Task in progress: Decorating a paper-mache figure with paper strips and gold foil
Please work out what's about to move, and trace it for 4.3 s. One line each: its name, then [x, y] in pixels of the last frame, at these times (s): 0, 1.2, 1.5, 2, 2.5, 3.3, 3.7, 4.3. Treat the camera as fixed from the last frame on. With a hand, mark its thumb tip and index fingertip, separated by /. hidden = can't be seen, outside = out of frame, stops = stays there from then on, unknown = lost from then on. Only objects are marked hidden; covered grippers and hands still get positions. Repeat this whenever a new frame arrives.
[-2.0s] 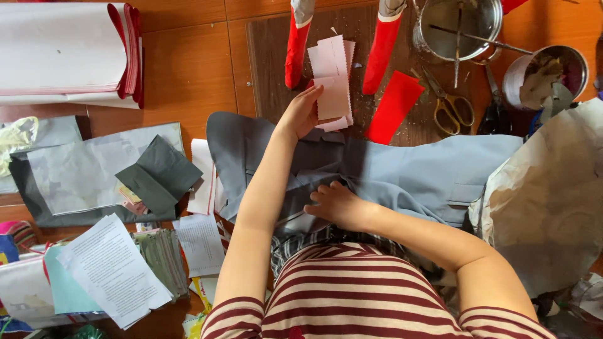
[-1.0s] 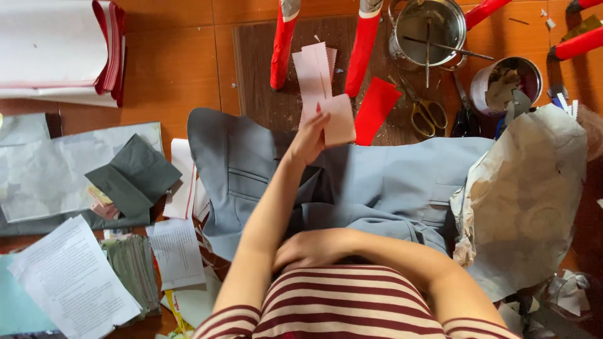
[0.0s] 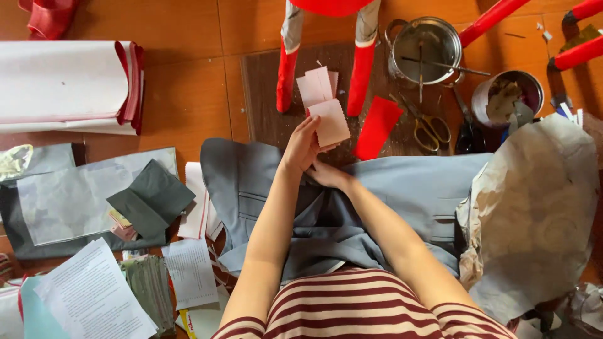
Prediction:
red paper-mache horse with woven bamboo head: [330, 19] [330, 19] [330, 19] [330, 19] [330, 19] [326, 85] [328, 131] [328, 130]
red and white serrated paper strip: [329, 122] [363, 62] [344, 42] outside outside [344, 165] [338, 205] [338, 205]
left hand: [319, 117]/[324, 115] [344, 55]/[348, 49] [276, 55]/[242, 11] outside outside [315, 208]/[324, 170] [294, 207]/[324, 204] [307, 211]/[314, 204]
right hand: [301, 167]/[300, 153] [428, 64]/[338, 101] [399, 26]/[372, 47] outside outside [368, 200]/[345, 169] [376, 204]/[365, 206] [359, 218]/[353, 199]

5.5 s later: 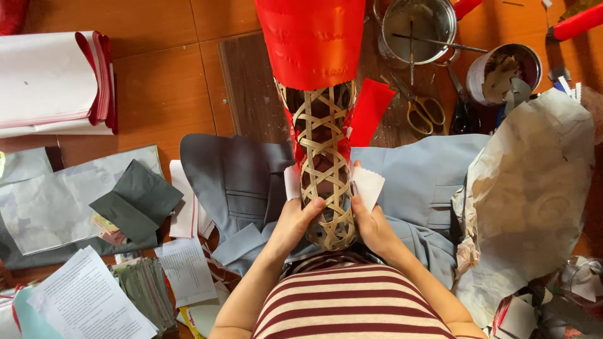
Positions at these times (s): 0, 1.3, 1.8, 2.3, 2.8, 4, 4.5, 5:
red paper-mache horse with woven bamboo head: [318, 108] [284, 98] [270, 105] [283, 79] [315, 43] outside outside outside
red and white serrated paper strip: [334, 184] [294, 142] [279, 122] [299, 106] [340, 110] hidden hidden hidden
left hand: [340, 197]/[310, 161] [315, 199]/[284, 146] [300, 207]/[283, 145] [300, 170]/[289, 136] [310, 113]/[295, 72] [285, 64]/[273, 38] [281, 56]/[266, 33] [281, 56]/[255, 19]
right hand: [352, 187]/[340, 175] [351, 189]/[353, 157] [355, 147]/[354, 107] [387, 106]/[388, 96] [379, 106]/[389, 93] outside [336, 47]/[350, 2] [350, 49]/outside

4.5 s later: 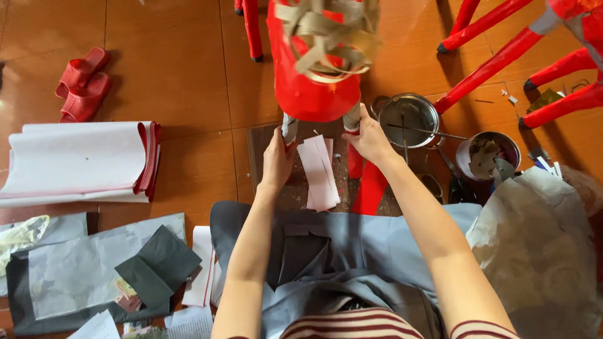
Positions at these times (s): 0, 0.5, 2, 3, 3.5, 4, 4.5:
red paper-mache horse with woven bamboo head: [318, 75] [315, 76] [311, 106] stops
red and white serrated paper strip: [318, 173] [318, 173] [315, 175] [314, 173] [313, 174] [317, 175] [313, 188]
thin glue brush: [404, 137] [404, 137] [364, 200] [348, 225] [319, 164] [360, 195] [411, 143]
left hand: [296, 145]/[285, 129] [296, 145]/[277, 120] [311, 186]/[311, 189] [311, 190]/[309, 194] [312, 193]/[316, 195] [313, 192]/[314, 190] [307, 186]/[312, 180]
right hand: [340, 139]/[349, 109] [351, 140]/[362, 107] [369, 201]/[366, 199] [353, 240]/[348, 233] [329, 181]/[326, 173] [368, 203]/[362, 192] [378, 179]/[374, 170]

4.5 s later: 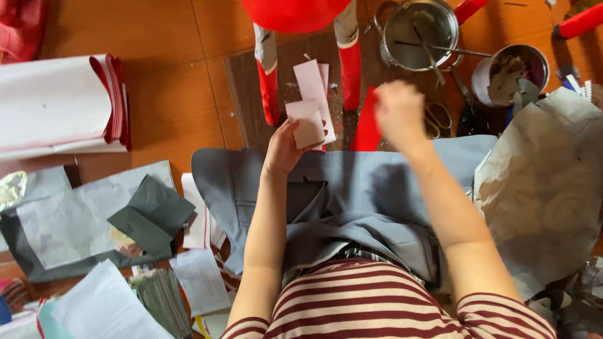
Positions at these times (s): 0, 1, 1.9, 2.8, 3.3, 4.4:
red and white serrated paper strip: [305, 123] [294, 144] [302, 143] [285, 145] [290, 147] [297, 138]
left hand: [300, 120]/[305, 112] [287, 139]/[292, 129] [297, 140]/[292, 128] [276, 145]/[279, 138] [279, 147]/[284, 136] [286, 135]/[294, 128]
right hand: [383, 107]/[378, 96] [274, 246]/[270, 227] [244, 256]/[244, 251] [442, 267]/[438, 244] [440, 269]/[431, 253] [348, 159]/[347, 153]

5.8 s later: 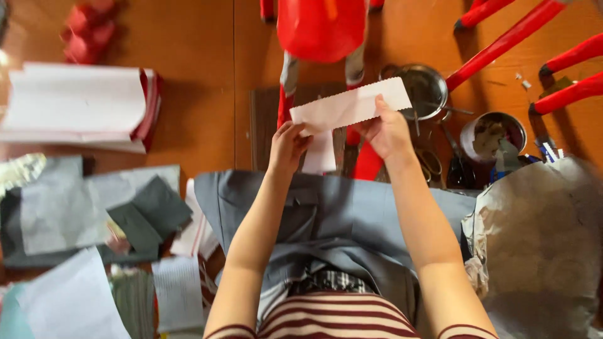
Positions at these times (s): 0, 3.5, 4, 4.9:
red and white serrated paper strip: [350, 105] hidden hidden [415, 92]
gold foil sheet: hidden hidden outside [296, 147]
left hand: [303, 126]/[300, 128] outside outside [275, 116]/[273, 104]

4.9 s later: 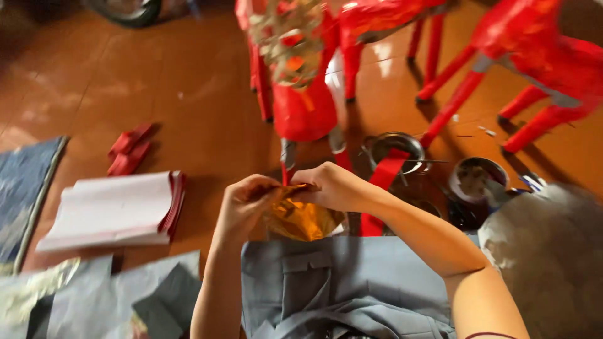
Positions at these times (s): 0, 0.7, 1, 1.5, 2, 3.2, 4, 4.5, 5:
red paper-mache horse with woven bamboo head: [303, 94] [303, 94] [303, 94] [300, 80] [299, 84] [299, 84] [299, 84] [303, 91] [297, 89]
gold foil sheet: [303, 215] [293, 154] [314, 137] [322, 138] [298, 133] [297, 83] [293, 81] [295, 75] [287, 63]
left hand: [284, 193]/[282, 185] [259, 123]/[260, 117] [283, 116]/[286, 111] [285, 115]/[289, 110] [254, 105]/[255, 99] [273, 67]/[267, 54] [249, 61]/[239, 56] [285, 29]/[306, 44] [267, 19]/[298, 40]
right hand: [293, 204]/[286, 195] [354, 65]/[353, 56] [313, 75]/[319, 59] [313, 77]/[316, 69] [327, 130]/[323, 108] [311, 55]/[321, 34] [315, 42]/[326, 24] [314, 38]/[324, 7] [328, 62]/[328, 34]

